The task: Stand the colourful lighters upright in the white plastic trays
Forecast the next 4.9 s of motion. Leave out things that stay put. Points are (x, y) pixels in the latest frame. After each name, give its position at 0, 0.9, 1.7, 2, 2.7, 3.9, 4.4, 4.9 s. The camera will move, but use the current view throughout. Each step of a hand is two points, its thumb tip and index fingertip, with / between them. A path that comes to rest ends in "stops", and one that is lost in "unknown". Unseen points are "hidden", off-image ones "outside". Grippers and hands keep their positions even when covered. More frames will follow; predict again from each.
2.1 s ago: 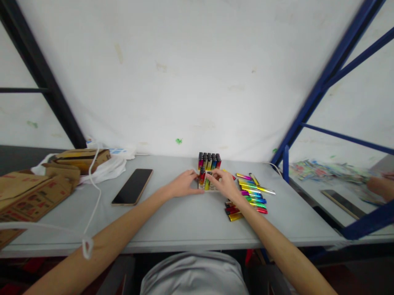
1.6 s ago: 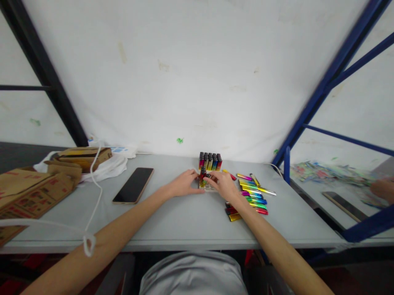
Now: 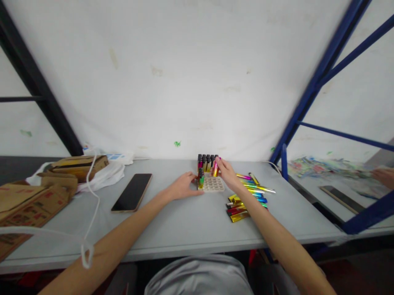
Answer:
pink and orange lighter: (215, 168) (217, 174) (203, 182) (201, 184) stops
purple and gold lighter: (244, 176) (244, 176) (244, 176) (244, 176) (241, 174) (217, 168) (218, 174) (217, 173)
right hand: (217, 157)/(214, 166) (210, 171)/(215, 179) (202, 179)/(208, 185) (200, 185)/(204, 186) (240, 173)/(240, 172) (214, 166)/(213, 171) (216, 165)/(219, 178) (216, 163)/(213, 177)

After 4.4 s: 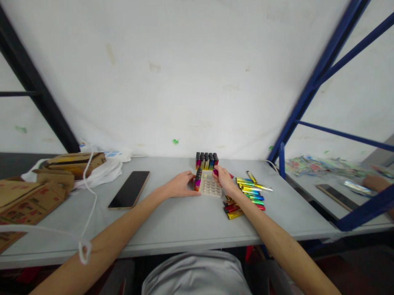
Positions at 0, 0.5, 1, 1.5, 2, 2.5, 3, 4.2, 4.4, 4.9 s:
purple and gold lighter: (216, 172) (215, 171) (205, 172) (205, 174) (204, 174) (204, 174) (204, 174) (204, 174) hidden hidden
red and gold lighter: (231, 175) (231, 175) (231, 175) (231, 175) (226, 172) (223, 167) (217, 168) (208, 177) (205, 177) (205, 177)
right hand: (214, 164)/(218, 177) (214, 162)/(212, 175) (207, 169)/(207, 170) (205, 174)/(204, 172) (229, 173)/(230, 174) (224, 160)/(224, 160) (212, 164)/(212, 169) (206, 170)/(207, 172) (206, 174)/(205, 172) (207, 174)/(205, 174)

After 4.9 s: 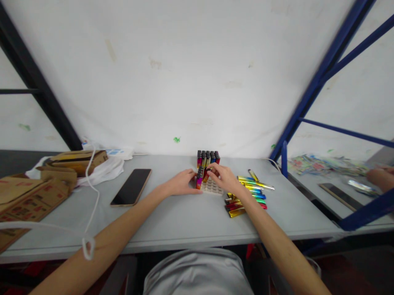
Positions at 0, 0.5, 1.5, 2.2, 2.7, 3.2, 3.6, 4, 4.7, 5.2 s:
gold lighter: (254, 175) (241, 171) (220, 164) (220, 169) (216, 168) (206, 180) stops
right hand: (208, 172)/(206, 172) (229, 162)/(228, 161) (218, 162)/(220, 170) (216, 167)/(218, 176) (212, 167)/(214, 172) (206, 176)/(205, 173) (205, 177)/(204, 174) (204, 177)/(203, 175) (204, 179)/(202, 167) (243, 176)/(242, 174)

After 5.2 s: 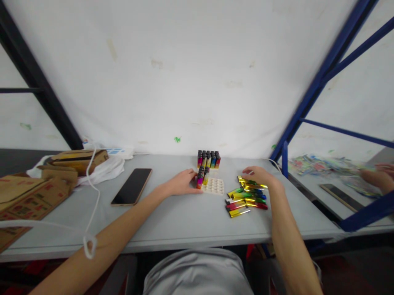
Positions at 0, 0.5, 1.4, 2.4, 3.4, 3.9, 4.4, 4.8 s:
blue and gold lighter: (246, 179) (241, 165) (230, 162) (219, 171) (206, 181) stops
green and gold lighter: hidden hidden hidden (249, 183) (249, 183) (249, 182) (248, 181) (233, 162)
right hand: (244, 176)/(242, 174) (239, 165)/(237, 164) (226, 158)/(225, 166) (217, 162)/(213, 168) (204, 181)/(209, 177) (229, 173)/(229, 173) (253, 184)/(251, 183) (237, 158)/(235, 157)

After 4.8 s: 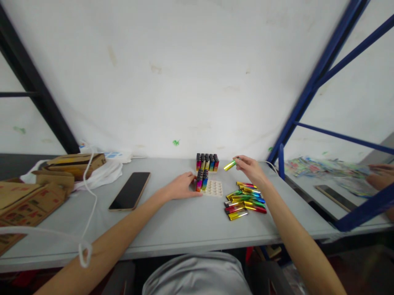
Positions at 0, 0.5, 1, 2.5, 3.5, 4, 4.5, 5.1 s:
green and gold lighter: (231, 165) (217, 168) (219, 173) (205, 184) stops
shiny gold lighter: (264, 189) (264, 189) (264, 189) (264, 189) (263, 182) (235, 160) (226, 164) (217, 168)
right hand: (236, 160)/(233, 160) (215, 162)/(214, 168) (214, 171)/(218, 179) (203, 183)/(204, 179) (261, 184)/(263, 184) (238, 154)/(234, 157) unknown

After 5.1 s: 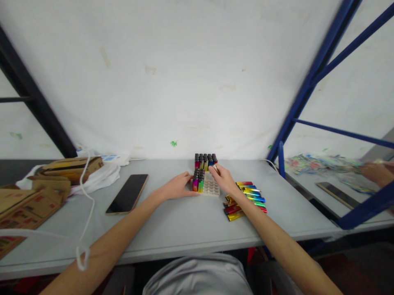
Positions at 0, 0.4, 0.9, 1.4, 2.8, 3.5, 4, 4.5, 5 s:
shiny gold lighter: (215, 168) (210, 175) (208, 177) (207, 176) (207, 176) (207, 176) hidden hidden hidden
red and gold lighter: (245, 184) (245, 184) (245, 184) (245, 184) hidden (217, 167) (210, 180) (207, 178) (207, 178)
right hand: (210, 167)/(215, 176) (208, 170)/(213, 177) (206, 178)/(209, 181) (235, 172)/(234, 171) unknown

